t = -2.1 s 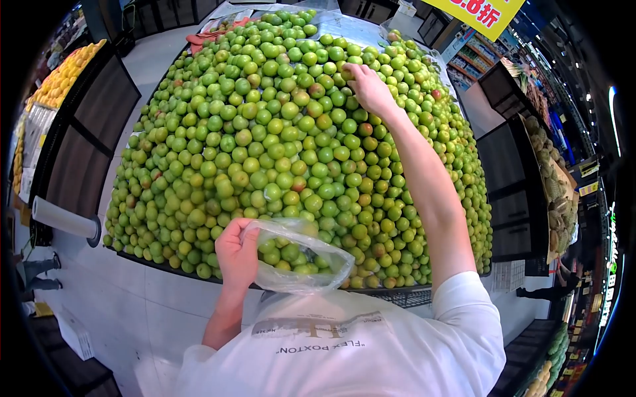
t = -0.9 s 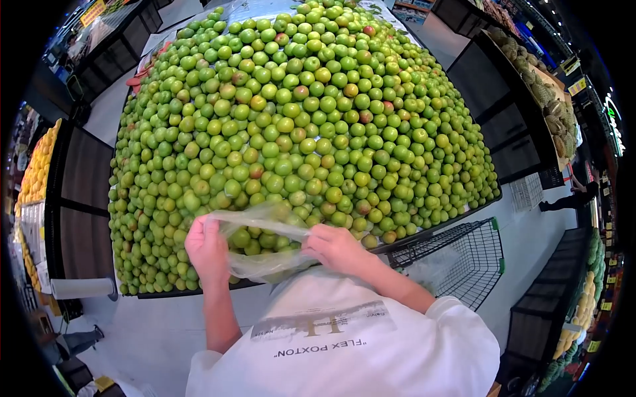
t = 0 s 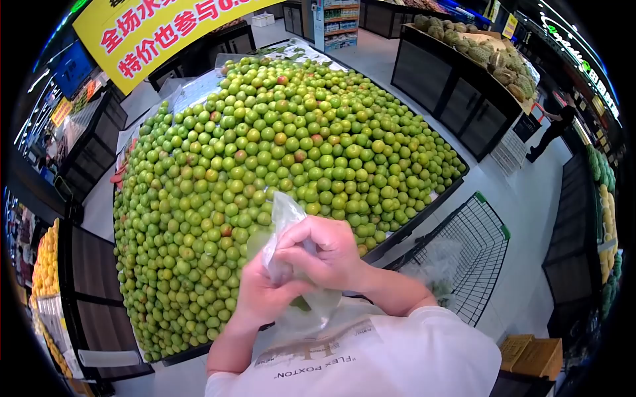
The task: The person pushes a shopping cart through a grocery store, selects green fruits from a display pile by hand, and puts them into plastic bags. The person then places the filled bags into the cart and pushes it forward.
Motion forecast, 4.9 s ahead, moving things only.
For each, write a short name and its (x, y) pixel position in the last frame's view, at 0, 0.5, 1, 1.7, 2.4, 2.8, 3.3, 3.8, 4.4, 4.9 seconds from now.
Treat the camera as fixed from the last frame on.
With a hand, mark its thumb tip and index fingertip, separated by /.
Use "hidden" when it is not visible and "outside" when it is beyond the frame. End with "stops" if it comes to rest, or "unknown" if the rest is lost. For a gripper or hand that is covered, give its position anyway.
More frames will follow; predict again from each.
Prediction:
shopping cart with green trim: (457, 260) (457, 260) (457, 260) (453, 271) (454, 262) (458, 261) (462, 263) (463, 272) (469, 253) (473, 224)
clear plastic bag of green fruits: (296, 273) (438, 279) (487, 298) (468, 293) (446, 287) (447, 290) (452, 298) stops
left hand: (313, 284)/(304, 240) (447, 264)/(451, 263) (495, 318)/(507, 306) (401, 297)/(398, 290) (399, 297)/(395, 292) (401, 292)/(399, 287) (410, 285)/(408, 281) (418, 286)/(410, 282) (436, 274)/(426, 272) (464, 249)/(452, 250)
right hand: (278, 253)/(284, 249) (440, 311)/(471, 253) (465, 306)/(471, 299) (491, 284)/(490, 282) (429, 277)/(429, 277) (436, 287)/(436, 287) (453, 304)/(458, 297) (463, 346)/(467, 346) (483, 322)/(485, 324) (509, 283)/(509, 286)

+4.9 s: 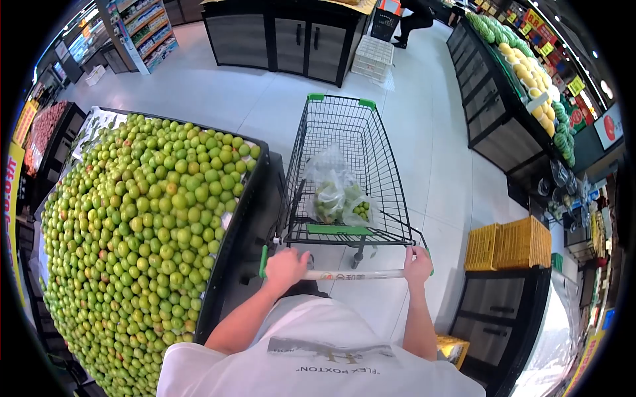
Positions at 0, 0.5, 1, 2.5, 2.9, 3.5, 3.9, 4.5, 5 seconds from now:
shopping cart with green trim: (341, 179) (339, 132) (339, 98) (266, 47) (237, 46) (206, 55) (187, 59) (168, 58) (159, 62)
left hand: (308, 254)/(295, 259) (337, 214)/(322, 211) (344, 162)/(324, 143) (269, 87)/(249, 86) (244, 84)/(226, 85) (223, 81)/(205, 87) (205, 80)/(189, 88) (181, 82)/(168, 90) (168, 83)/(156, 91)
right hand: (410, 248)/(411, 251) (424, 194)/(430, 193) (412, 147)/(420, 147) (312, 68)/(314, 62) (281, 63)/(281, 58) (254, 58)/(254, 56) (229, 56)/(231, 55) (202, 57)/(203, 56) (187, 57)/(188, 57)

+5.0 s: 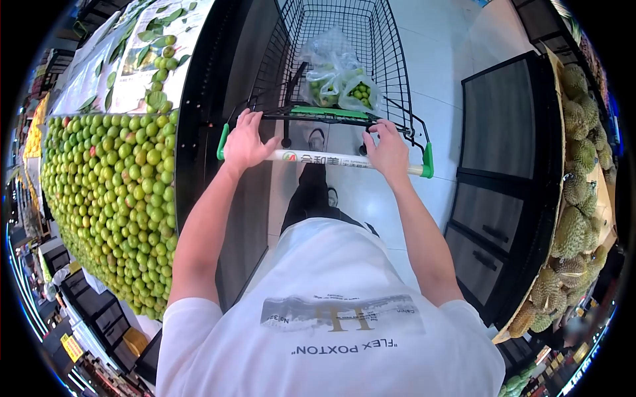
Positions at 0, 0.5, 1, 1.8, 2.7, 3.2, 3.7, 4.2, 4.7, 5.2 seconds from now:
shopping cart with green trim: (336, 65) outside outside outside outside outside outside outside outside outside
left hand: (274, 138)/(258, 113) (281, 66)/(267, 46) (296, 10)/outside outside outside outside outside outside outside outside
right hand: (366, 136)/(373, 132) (372, 61)/(376, 62) (377, 5)/(381, 8) outside outside outside outside outside outside outside

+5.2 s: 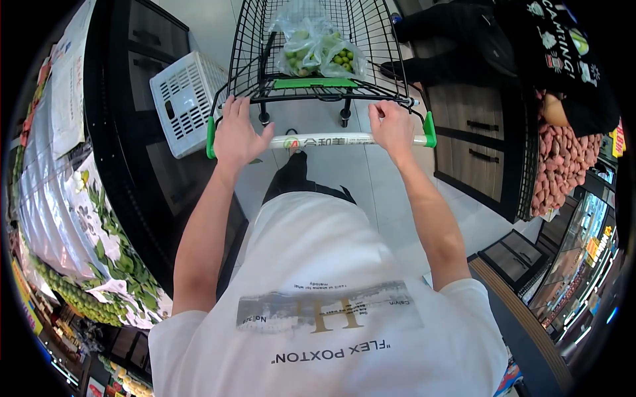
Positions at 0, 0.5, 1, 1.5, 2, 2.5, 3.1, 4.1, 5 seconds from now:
shopping cart with green trim: (314, 48) outside outside outside hidden hidden hidden hidden hidden
left hand: (268, 125)/(244, 99) (252, 43)/(228, 27) outside outside outside outside unknown
right hand: (370, 108)/(375, 112) (351, 16)/(357, 20) outside outside outside unknown

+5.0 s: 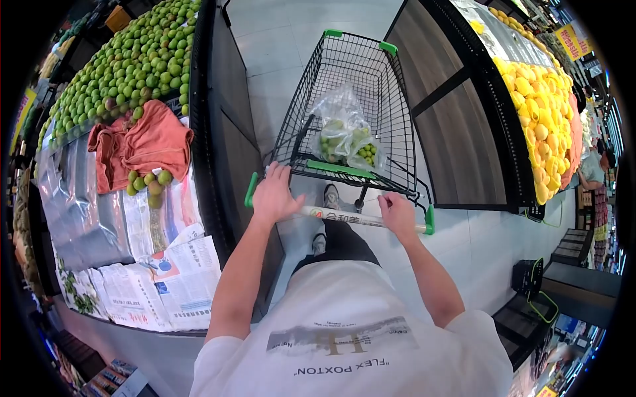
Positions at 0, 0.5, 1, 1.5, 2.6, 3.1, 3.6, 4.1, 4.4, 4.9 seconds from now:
shopping cart with green trim: (348, 117) (334, 55) (318, 21) outside outside outside outside outside outside outside
left hand: (301, 196)/(286, 169) (284, 124)/(271, 102) (282, 74)/(268, 60) (276, 32)/(262, 24) outside outside outside outside outside outside
right hand: (380, 200)/(384, 202) (362, 127)/(366, 131) (351, 69)/(356, 74) (337, 23)/(341, 26) outside outside outside outside outside outside

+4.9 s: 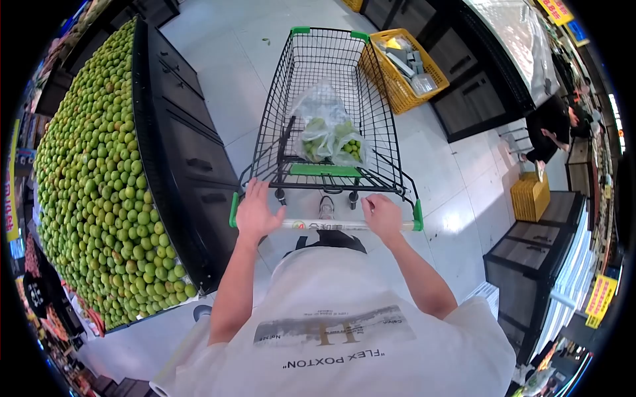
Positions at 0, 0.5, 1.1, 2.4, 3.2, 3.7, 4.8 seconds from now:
shopping cart with green trim: (328, 116) (294, 65) (250, 35) (207, 1) (208, 4) stops
clear plastic bag of green fruits: (317, 129) (317, 129) (317, 129) (317, 129) (221, 33) stops
left hand: (281, 209)/(264, 184) (257, 147)/(239, 131) (228, 104)/(213, 94) (197, 41)/(186, 39) (192, 24)/(182, 26) stops
right hand: (364, 201)/(369, 205) (334, 122)/(340, 126) (297, 71)/(304, 74) (226, 3)/(230, 5) (222, 29)/(226, 30) stops

